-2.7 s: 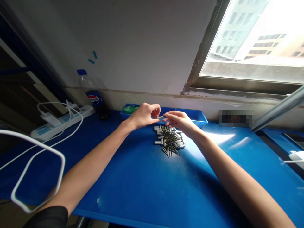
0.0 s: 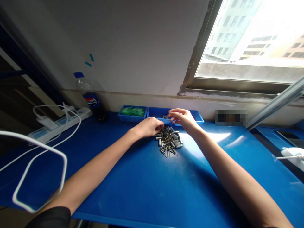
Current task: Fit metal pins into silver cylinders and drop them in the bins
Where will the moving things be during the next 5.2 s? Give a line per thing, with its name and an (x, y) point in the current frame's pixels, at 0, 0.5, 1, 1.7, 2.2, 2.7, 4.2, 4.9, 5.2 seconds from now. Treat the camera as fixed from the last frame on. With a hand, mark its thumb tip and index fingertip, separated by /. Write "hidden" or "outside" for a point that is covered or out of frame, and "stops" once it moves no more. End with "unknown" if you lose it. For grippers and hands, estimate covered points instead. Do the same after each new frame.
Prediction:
thin metal pin: hidden (163, 118) (164, 117) (183, 112) hidden hidden hidden hidden hidden
thin metal pin: hidden hidden hidden hidden (164, 125) (168, 119) hidden hidden hidden
left hand: (158, 131)/(162, 132) (156, 123)/(159, 124) (163, 118)/(164, 118) (158, 129)/(165, 128) (159, 127)/(164, 127) (167, 124)/(168, 118) (158, 130)/(162, 127) (158, 130)/(164, 128) (159, 129)/(165, 128)
right hand: (169, 113)/(169, 113) (168, 115)/(167, 115) (168, 117)/(166, 117) (183, 115)/(181, 114) (177, 119)/(174, 117) (171, 124)/(168, 121) (180, 113)/(178, 112) (177, 115)/(176, 114) (176, 116)/(175, 116)

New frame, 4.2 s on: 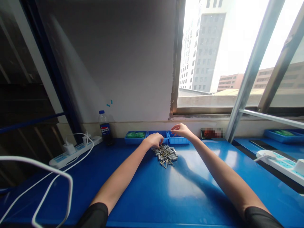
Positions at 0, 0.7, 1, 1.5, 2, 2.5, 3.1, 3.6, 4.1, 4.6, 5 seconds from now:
thin metal pin: hidden hidden hidden (163, 140) (166, 133) (172, 133) hidden hidden hidden hidden hidden
thin metal pin: hidden hidden hidden hidden hidden hidden hidden (164, 139) (166, 133) (173, 132) hidden
left hand: (157, 148)/(160, 146) (158, 149)/(162, 146) (158, 147)/(163, 146) (157, 142)/(163, 142) (165, 135)/(166, 130) (159, 145)/(164, 144) (159, 147)/(165, 146) (163, 140)/(168, 138) (165, 133)/(167, 128) (158, 145)/(162, 143) (157, 148)/(163, 146)
right hand: (172, 132)/(171, 132) (170, 134)/(169, 134) (169, 135)/(169, 135) (168, 136)/(167, 136) (166, 138)/(166, 140) (172, 134)/(173, 135) (174, 133)/(174, 133) (171, 135)/(171, 135) (165, 137)/(167, 139) (172, 133)/(176, 136) (171, 133)/(175, 136)

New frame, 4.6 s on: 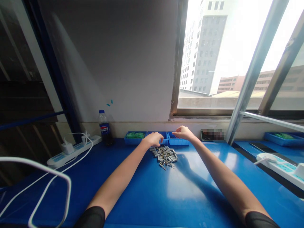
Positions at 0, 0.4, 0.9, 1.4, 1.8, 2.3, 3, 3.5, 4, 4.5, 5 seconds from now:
thin metal pin: hidden hidden hidden hidden hidden hidden (160, 145) (164, 139) (165, 140) (173, 132) hidden
left hand: (158, 146)/(162, 144) (156, 149)/(163, 147) (156, 146)/(163, 144) (160, 140)/(164, 137) (163, 142)/(166, 138) (157, 149)/(163, 148) (155, 148)/(162, 146) (162, 143)/(165, 139) (163, 144)/(166, 139) (159, 149)/(163, 148) (157, 149)/(163, 148)
right hand: (172, 134)/(176, 138) (171, 134)/(175, 137) (170, 135)/(173, 138) (167, 142)/(167, 142) (166, 141)/(169, 143) unknown

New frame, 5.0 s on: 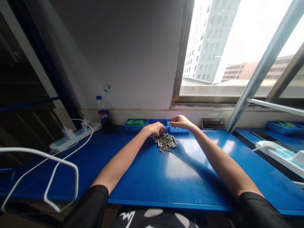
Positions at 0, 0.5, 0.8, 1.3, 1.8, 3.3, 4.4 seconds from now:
thin metal pin: hidden (162, 129) (165, 126) (166, 125) (172, 125) hidden hidden
left hand: (157, 136)/(163, 135) (161, 130)/(165, 126) (164, 128)/(166, 123) (165, 126)/(166, 121) (161, 132)/(162, 131) (163, 127)/(165, 122) (156, 136)/(163, 136)
right hand: (170, 124)/(172, 126) (168, 126)/(169, 127) (168, 131)/(166, 130) (166, 128)/(167, 129) (171, 127)/(172, 128) (167, 128)/(168, 130) unknown

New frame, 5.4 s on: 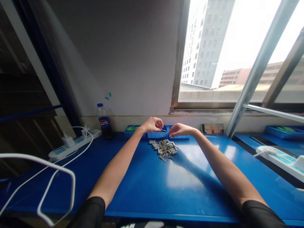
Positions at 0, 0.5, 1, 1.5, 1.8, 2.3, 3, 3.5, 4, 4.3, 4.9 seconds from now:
thin metal pin: (163, 130) (166, 131) (173, 128) hidden hidden hidden hidden hidden hidden hidden hidden
thin metal pin: hidden hidden hidden hidden hidden (162, 135) (167, 132) (175, 129) hidden hidden hidden
thin metal pin: hidden hidden hidden hidden hidden hidden hidden hidden hidden (161, 140) (166, 131)
left hand: (161, 131)/(162, 128) (163, 134)/(164, 131) (155, 144)/(160, 141) (156, 144)/(162, 142) (156, 144)/(161, 141) (160, 138)/(165, 134) (167, 135)/(169, 129) (160, 142)/(163, 140) (157, 143)/(163, 142) (157, 142)/(162, 141) (165, 135)/(168, 130)
right hand: (170, 137)/(169, 136) (168, 133)/(169, 135) (173, 128)/(177, 131) (172, 129)/(175, 131) (172, 129)/(175, 131) (170, 135)/(170, 136) (169, 135)/(169, 137) (175, 130)/(177, 132) (173, 131)/(176, 132) (173, 131)/(175, 132) (171, 136)/(169, 135)

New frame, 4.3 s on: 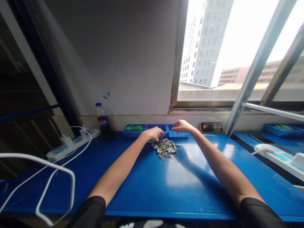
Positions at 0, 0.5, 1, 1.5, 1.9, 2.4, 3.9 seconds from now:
thin metal pin: (160, 139) (165, 130) (171, 131) hidden hidden hidden hidden
thin metal pin: hidden hidden hidden hidden (161, 137) (165, 133) hidden
left hand: (156, 141)/(161, 140) (164, 134)/(167, 129) (164, 135)/(164, 134) (159, 140)/(164, 139) (157, 138)/(162, 138) (164, 136)/(166, 131) (157, 141)/(161, 141)
right hand: (172, 130)/(174, 131) (170, 135)/(168, 134) (171, 132)/(173, 134) unknown

